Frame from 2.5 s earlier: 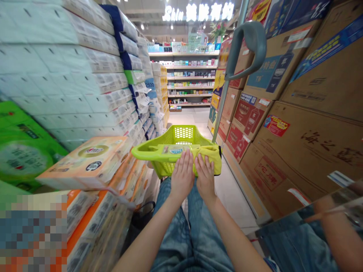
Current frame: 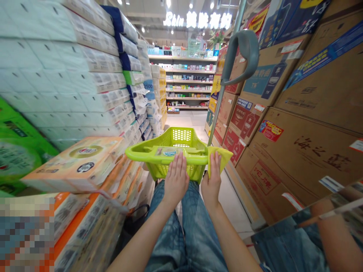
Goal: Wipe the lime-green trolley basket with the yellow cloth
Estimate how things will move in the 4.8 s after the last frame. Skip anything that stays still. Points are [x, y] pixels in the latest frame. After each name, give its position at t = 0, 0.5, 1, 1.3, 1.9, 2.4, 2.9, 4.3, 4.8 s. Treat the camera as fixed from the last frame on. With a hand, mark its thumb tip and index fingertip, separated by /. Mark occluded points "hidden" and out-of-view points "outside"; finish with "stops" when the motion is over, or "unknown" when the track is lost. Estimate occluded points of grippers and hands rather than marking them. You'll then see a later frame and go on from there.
yellow cloth: [219, 157] [208, 158] [207, 160] [205, 160] [202, 161] [218, 153] [211, 158] [201, 160] [215, 156]
right hand: [210, 174]/[213, 154] [203, 175]/[198, 159] [201, 173]/[200, 157] [203, 175]/[198, 160] [191, 176]/[189, 160] [216, 170]/[216, 148] [206, 175]/[199, 158] [189, 176]/[185, 159] [205, 171]/[207, 152]

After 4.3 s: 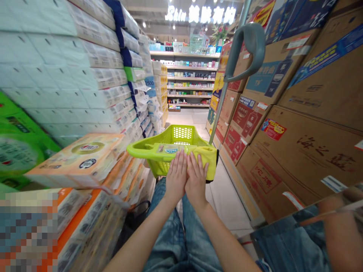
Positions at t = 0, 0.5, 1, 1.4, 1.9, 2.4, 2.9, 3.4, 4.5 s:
yellow cloth: [203, 158] [217, 155] [220, 151] [206, 159] [219, 149] [206, 156] [207, 160] [218, 151] [219, 149]
right hand: [190, 173]/[187, 156] [207, 169]/[209, 150] [218, 166]/[218, 148] [191, 170]/[193, 154] [217, 167]/[220, 144] [202, 172]/[196, 155] [198, 176]/[197, 157] [217, 168]/[220, 146] [218, 167]/[213, 147]

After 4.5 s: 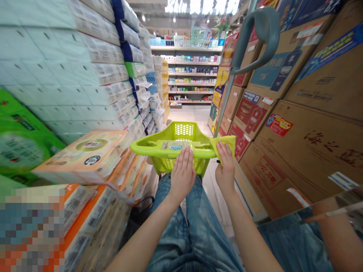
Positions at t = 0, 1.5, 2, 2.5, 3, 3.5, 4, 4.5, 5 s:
yellow cloth: [224, 145] [209, 150] [220, 146] [225, 146] [225, 146] [211, 154] [208, 153] [208, 154] [216, 152]
right hand: [222, 163]/[217, 143] [202, 166]/[198, 147] [214, 161]/[208, 142] [221, 163]/[220, 141] [220, 165]/[228, 145] [206, 168]/[203, 153] [200, 170]/[196, 153] [197, 169]/[196, 151] [202, 165]/[203, 146]

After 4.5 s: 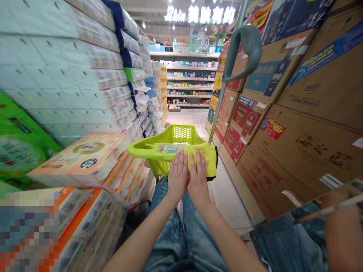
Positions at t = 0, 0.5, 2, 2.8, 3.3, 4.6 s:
lime-green shopping trolley: [176, 150] [176, 150] [174, 151] [176, 150] [178, 148] [200, 146]
yellow cloth: [202, 157] [210, 156] [215, 150] [213, 145] [205, 147] [201, 147]
left hand: [186, 169]/[186, 154] [187, 169]/[186, 153] [188, 169]/[187, 153] [190, 171]/[191, 153] [182, 166]/[186, 150] [180, 149]/[181, 146]
right hand: [192, 172]/[191, 154] [197, 168]/[198, 150] [214, 167]/[213, 146] [221, 157]/[210, 149] [211, 160]/[202, 152] [204, 150]/[198, 146]

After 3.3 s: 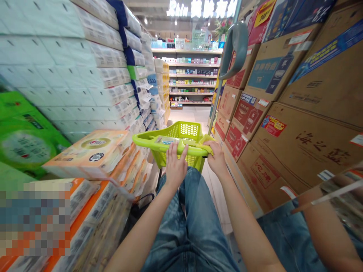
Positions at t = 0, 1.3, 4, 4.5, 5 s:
lime-green shopping trolley: [180, 144] [201, 142] [198, 157] [201, 151] [197, 142]
yellow cloth: [205, 143] [203, 144] [190, 161] [190, 153] [188, 141]
left hand: [184, 160]/[187, 145] [181, 144]/[183, 142] unknown
right hand: [211, 155]/[202, 147] [205, 147]/[200, 143] [190, 163]/[188, 157] [191, 155]/[188, 151] [188, 144]/[185, 140]

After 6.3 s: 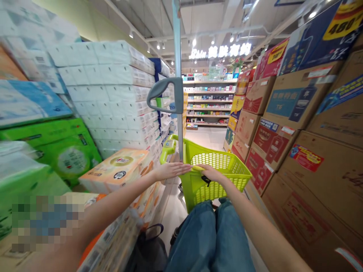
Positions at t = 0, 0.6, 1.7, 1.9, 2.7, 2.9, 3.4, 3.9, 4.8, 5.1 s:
lime-green shopping trolley: [209, 171] [203, 169] [201, 168] stops
yellow cloth: [198, 169] [207, 96] [180, 142] [179, 116] [177, 144] [180, 115] [179, 125] [180, 127] [179, 133] [180, 141]
left hand: [178, 170]/[194, 173] [177, 166]/[190, 165] [177, 165]/[188, 163] stops
right hand: [203, 173]/[194, 170] [213, 108]/[208, 96] [185, 153]/[173, 151] [185, 128]/[172, 123] [185, 153]/[172, 153] [186, 127]/[172, 122] [185, 136]/[173, 132] [187, 137]/[174, 135] [184, 144]/[172, 140] [186, 150]/[174, 150]

